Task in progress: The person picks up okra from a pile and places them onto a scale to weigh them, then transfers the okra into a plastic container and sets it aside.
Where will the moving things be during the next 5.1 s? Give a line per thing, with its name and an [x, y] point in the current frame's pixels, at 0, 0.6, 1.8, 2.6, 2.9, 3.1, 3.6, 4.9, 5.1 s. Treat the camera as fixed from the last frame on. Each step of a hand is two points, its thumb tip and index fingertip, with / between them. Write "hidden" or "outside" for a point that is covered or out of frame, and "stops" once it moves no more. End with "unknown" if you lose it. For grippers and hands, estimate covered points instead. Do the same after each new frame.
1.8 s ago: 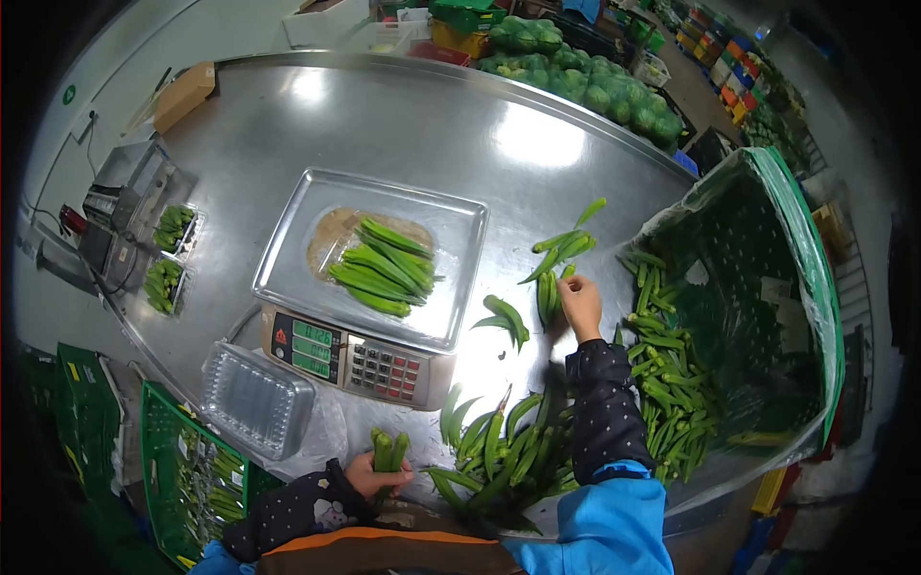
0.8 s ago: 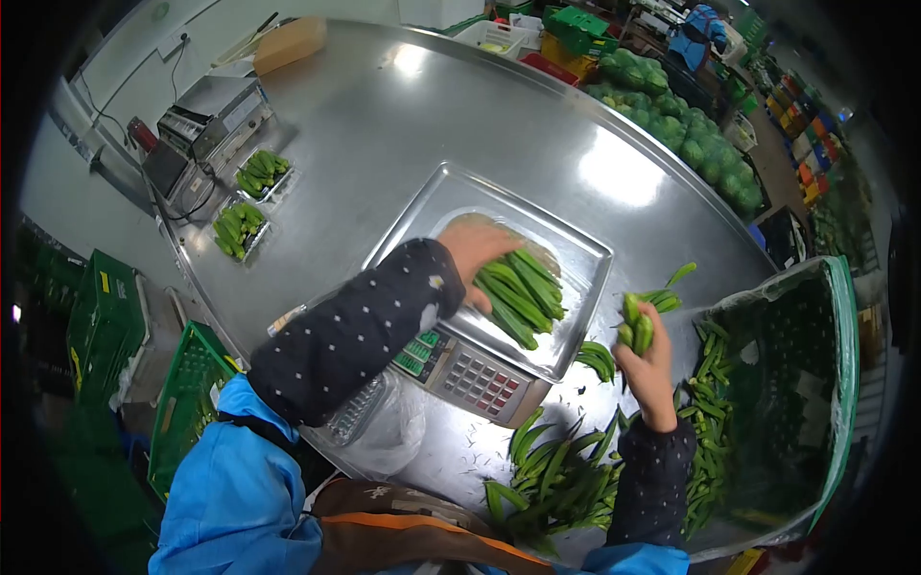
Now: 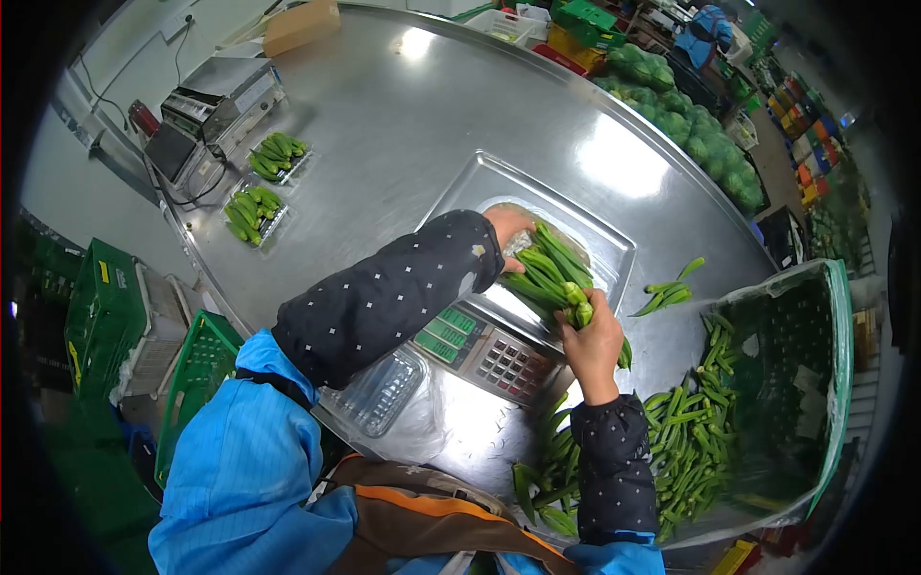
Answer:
clear plastic tray filled with okra: [547, 270] [539, 275] [254, 252] [236, 237] stops
clear plastic tray: [377, 391] [377, 391] [377, 391] [376, 363] [376, 356] [385, 355] [544, 312] [543, 262] [543, 262]
bunch of okra pods: [577, 306] [620, 305] [388, 290] [420, 419] [425, 451] [443, 480] [534, 509] [500, 460] [496, 453]
okra pod with a dry brown tip: hidden hidden hidden hidden hidden hidden hidden [623, 414] [806, 304]
left hand: [517, 271]/[531, 234] [487, 250]/[482, 242] [211, 240]/[213, 237] [332, 412]/[342, 396] [331, 400]/[340, 388] [335, 390]/[343, 382] [488, 312]/[517, 305] [508, 482]/[511, 474] [502, 477]/[508, 468]
right hand: [562, 313]/[583, 298] [599, 315]/[615, 302] [368, 308]/[377, 295] [401, 434]/[401, 411] [404, 470]/[394, 439] [420, 492]/[428, 477] [508, 512]/[521, 493] [631, 409]/[643, 391] [819, 305]/[821, 283]

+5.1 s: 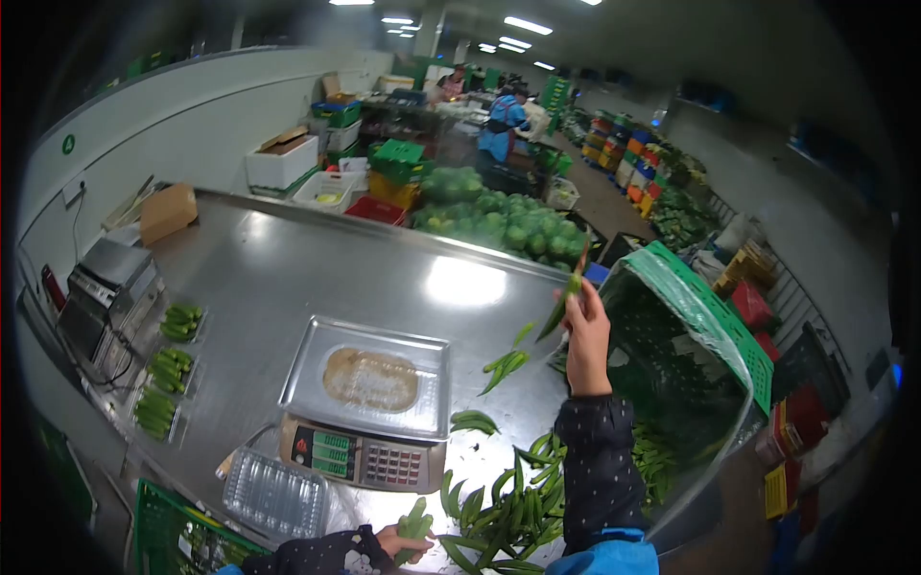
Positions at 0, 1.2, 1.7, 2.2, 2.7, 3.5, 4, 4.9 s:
bunch of okra pods: [413, 529] hidden hidden [409, 532] [411, 520] [406, 515] [419, 514] [438, 502]
okra pod with a dry brown tip: [563, 303] [606, 256] [600, 267] [533, 368] [474, 497] hidden hidden hidden
right hand: [570, 297]/[572, 281] [594, 263]/[619, 254] [582, 273]/[616, 253] [523, 373]/[543, 359] [479, 495]/[492, 483] [492, 486]/[493, 475] [523, 488]/[528, 479] [497, 468]/[495, 466]

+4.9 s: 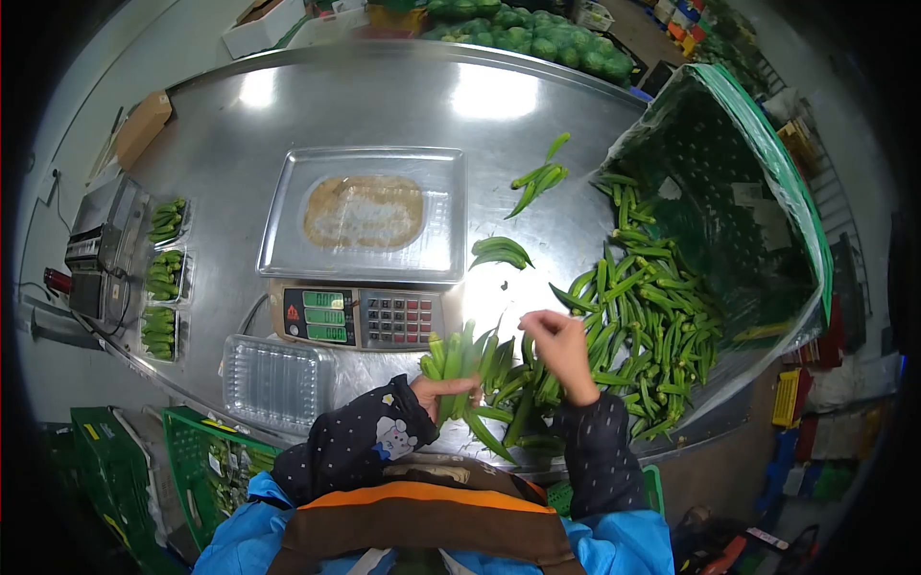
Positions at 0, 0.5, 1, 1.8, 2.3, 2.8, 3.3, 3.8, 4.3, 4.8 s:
bunch of okra pods: [452, 374] [434, 388] [481, 373] [456, 405] [444, 413] [439, 413] [453, 420] [435, 416] [425, 416] [427, 414]
small handful of okra: hidden hidden hidden [585, 313] [593, 298] [590, 378] [666, 541] [592, 407] [545, 378] [571, 444]
left hand: [467, 387]/[477, 360] [450, 401]/[455, 368] [486, 388]/[501, 382] [472, 420]/[480, 408] [460, 427]/[468, 416] [454, 430]/[462, 415] [469, 433]/[479, 426] [449, 436]/[461, 413] [441, 435]/[450, 409] [442, 431]/[453, 406]
right hand: [527, 324]/[526, 321] [598, 294]/[614, 283] [596, 296]/[594, 294] [599, 324]/[588, 315] [599, 313]/[596, 300] [573, 392]/[590, 380] [650, 541]/[659, 536] [579, 416]/[598, 406] [570, 388]/[559, 370] [562, 455]/[572, 440]

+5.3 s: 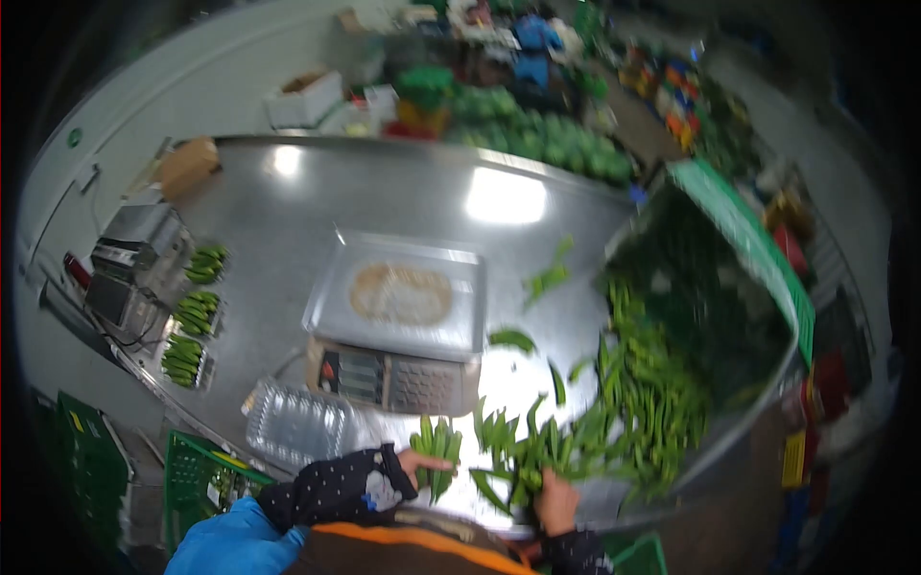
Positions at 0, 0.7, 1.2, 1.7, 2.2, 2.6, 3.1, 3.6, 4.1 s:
bunch of okra pods: [436, 453] [433, 305] [417, 317] stops
small handful of okra: [532, 480] [565, 401] [414, 284] [426, 284] stops
pair of okra pods: hidden hidden hidden hidden hidden [552, 493] [561, 493] [550, 472] [440, 293]
left hand: [445, 462]/[454, 452] [420, 324]/[436, 284] [390, 331]/[375, 263] [386, 295]/[387, 261] [413, 291]/[416, 262] [422, 336]/[431, 306] [424, 437]/[439, 414] [419, 469]/[431, 450] [400, 476]/[409, 459]
right hand: [544, 488]/[546, 474] [549, 424]/[555, 400] [420, 298]/[423, 264] [488, 320]/[493, 303] [608, 440]/[609, 431] [582, 505]/[587, 495] [571, 509]/[579, 496] [546, 491]/[552, 475] [438, 308]/[444, 292]

